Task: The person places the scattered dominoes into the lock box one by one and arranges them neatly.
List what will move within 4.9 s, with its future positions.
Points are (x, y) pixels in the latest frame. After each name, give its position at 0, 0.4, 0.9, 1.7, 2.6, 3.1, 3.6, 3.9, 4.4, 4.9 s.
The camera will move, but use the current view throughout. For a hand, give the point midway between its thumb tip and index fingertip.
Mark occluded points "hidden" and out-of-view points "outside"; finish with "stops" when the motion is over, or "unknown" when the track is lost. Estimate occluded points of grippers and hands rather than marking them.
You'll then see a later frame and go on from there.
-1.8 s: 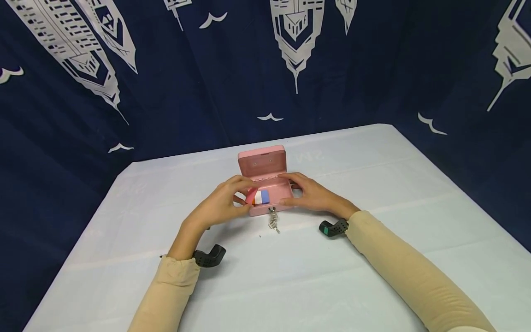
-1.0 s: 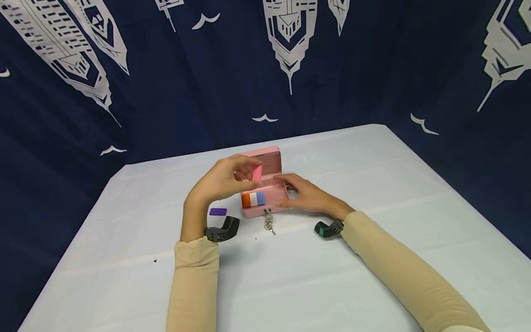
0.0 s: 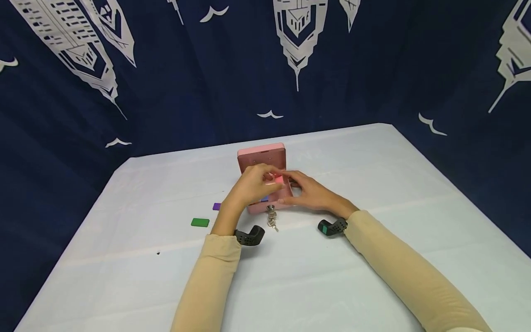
pink domino: (279, 180) (290, 185) (285, 185) (285, 189) stops
left hand: (288, 180) (298, 185) (293, 186) (292, 192) (291, 188) (291, 184) (281, 180) stops

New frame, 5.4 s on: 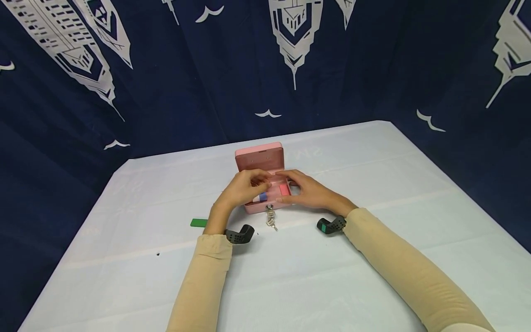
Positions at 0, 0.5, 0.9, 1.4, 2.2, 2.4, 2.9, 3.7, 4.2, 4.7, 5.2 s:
left hand: (275, 182) (274, 186) (274, 192) (275, 190) (277, 195) stops

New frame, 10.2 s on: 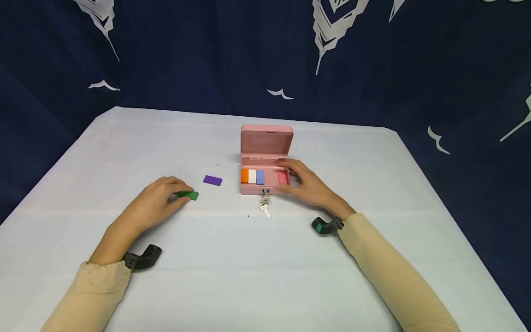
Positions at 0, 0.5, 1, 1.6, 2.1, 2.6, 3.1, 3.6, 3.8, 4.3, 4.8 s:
green domino: (188, 195) (193, 194) (198, 193) (196, 199) (198, 198) (224, 186) (258, 173) (277, 173) (275, 177) stops
left hand: (196, 196) (202, 194) (204, 195) (210, 202) (210, 202) (232, 190) (268, 175) (285, 175) (285, 178) (285, 179) (280, 174)

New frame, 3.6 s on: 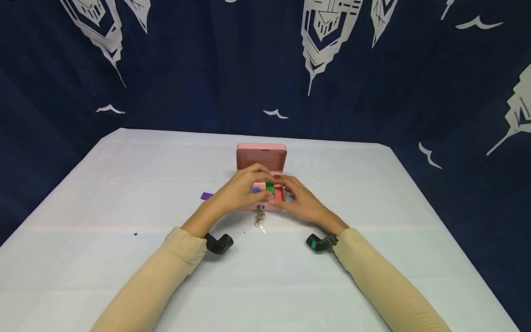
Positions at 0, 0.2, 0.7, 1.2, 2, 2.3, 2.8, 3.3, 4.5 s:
purple domino: (207, 196) (207, 196) (207, 196) (207, 196) (207, 196) (207, 196) (211, 197) (213, 200) (220, 199)
left hand: (278, 189) (279, 192) (279, 193) (274, 188) (214, 186) (210, 196) (219, 194) (225, 203) (231, 201)

